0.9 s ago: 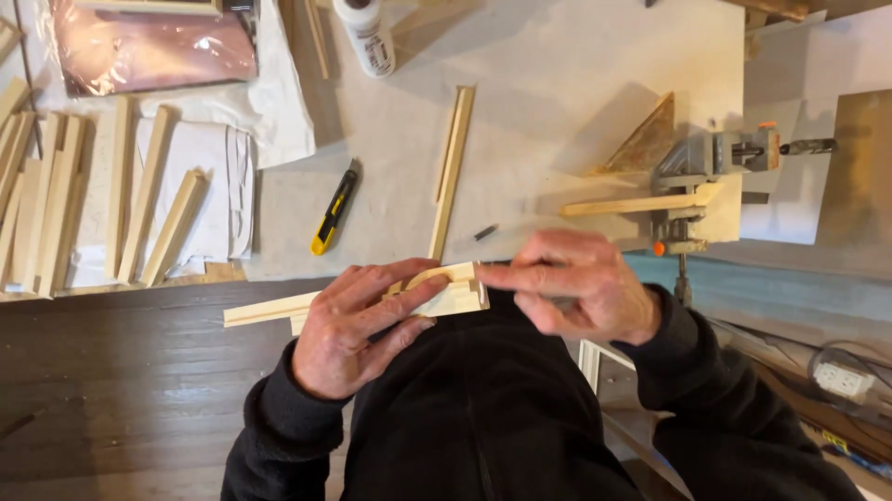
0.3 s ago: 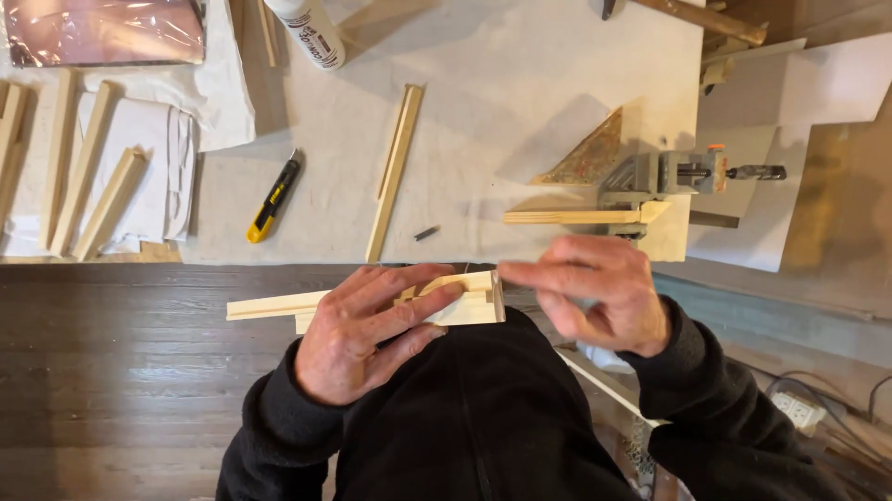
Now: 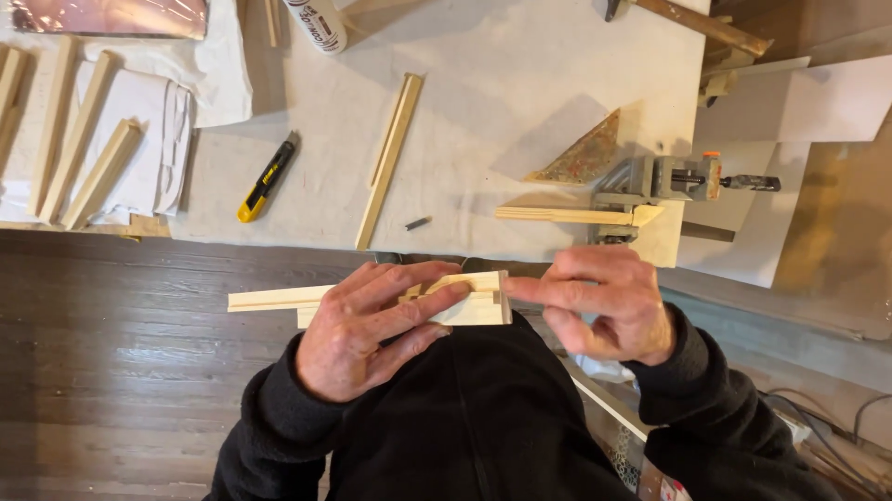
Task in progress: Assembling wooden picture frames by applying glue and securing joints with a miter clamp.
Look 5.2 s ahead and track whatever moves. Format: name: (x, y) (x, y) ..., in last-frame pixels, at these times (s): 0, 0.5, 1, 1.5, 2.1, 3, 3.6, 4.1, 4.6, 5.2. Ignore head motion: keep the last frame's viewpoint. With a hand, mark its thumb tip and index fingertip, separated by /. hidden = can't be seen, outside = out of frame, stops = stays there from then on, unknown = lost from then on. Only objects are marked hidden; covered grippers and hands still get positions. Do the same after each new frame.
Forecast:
long grooved wooden frame strip: (362, 292) (373, 298) (360, 306) (358, 306) (361, 305) (365, 310) (368, 308) (367, 309) (369, 309) (374, 312)
short mitered wooden frame strip: (404, 315) (412, 321) (403, 322) (401, 320) (404, 321) (407, 330) (408, 328) (407, 330) stops
right hand: (551, 287)/(520, 287) (577, 318)/(543, 323) (553, 309)/(516, 290) (539, 317)/(503, 298) (549, 306)/(513, 286) (562, 292)/(527, 285) (566, 319)/(519, 292) (562, 314)/(514, 293) (575, 331)/(532, 301) (576, 285)/(536, 273)

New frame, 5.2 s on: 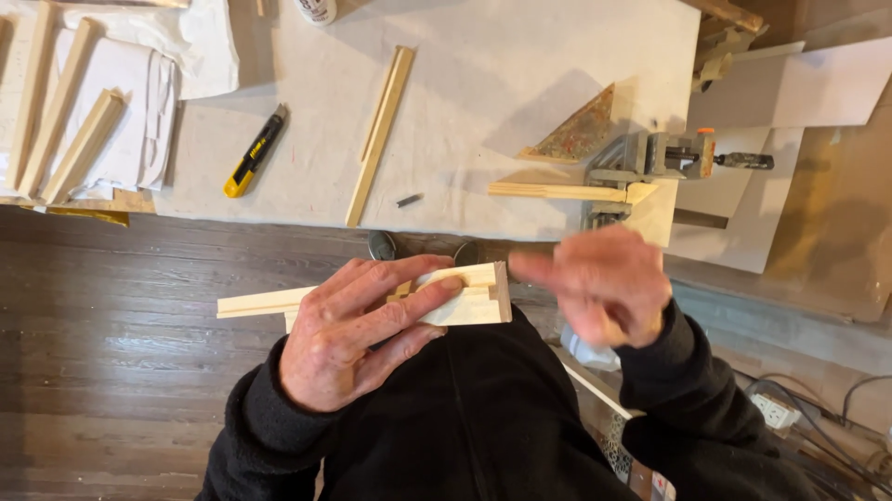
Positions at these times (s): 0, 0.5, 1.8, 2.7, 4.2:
long grooved wooden frame strip: (360, 292) (345, 302) (502, 221) (637, 128) (614, 127)
short mitered wooden frame strip: (399, 316) (387, 313) (553, 262) (564, 202) (541, 214)
paint-stained triangular square: (583, 132) (583, 132) (583, 132) (583, 132) (624, 165)
left hand: (433, 331)/(455, 280) (408, 321)/(416, 272) (584, 294)/(612, 284) (586, 217)/(607, 198) (578, 176)/(587, 152)
right hand: (568, 266)/(527, 253) (523, 258)/(489, 250) (716, 253)/(689, 295) (634, 121)/(662, 72) (622, 120)/(638, 89)

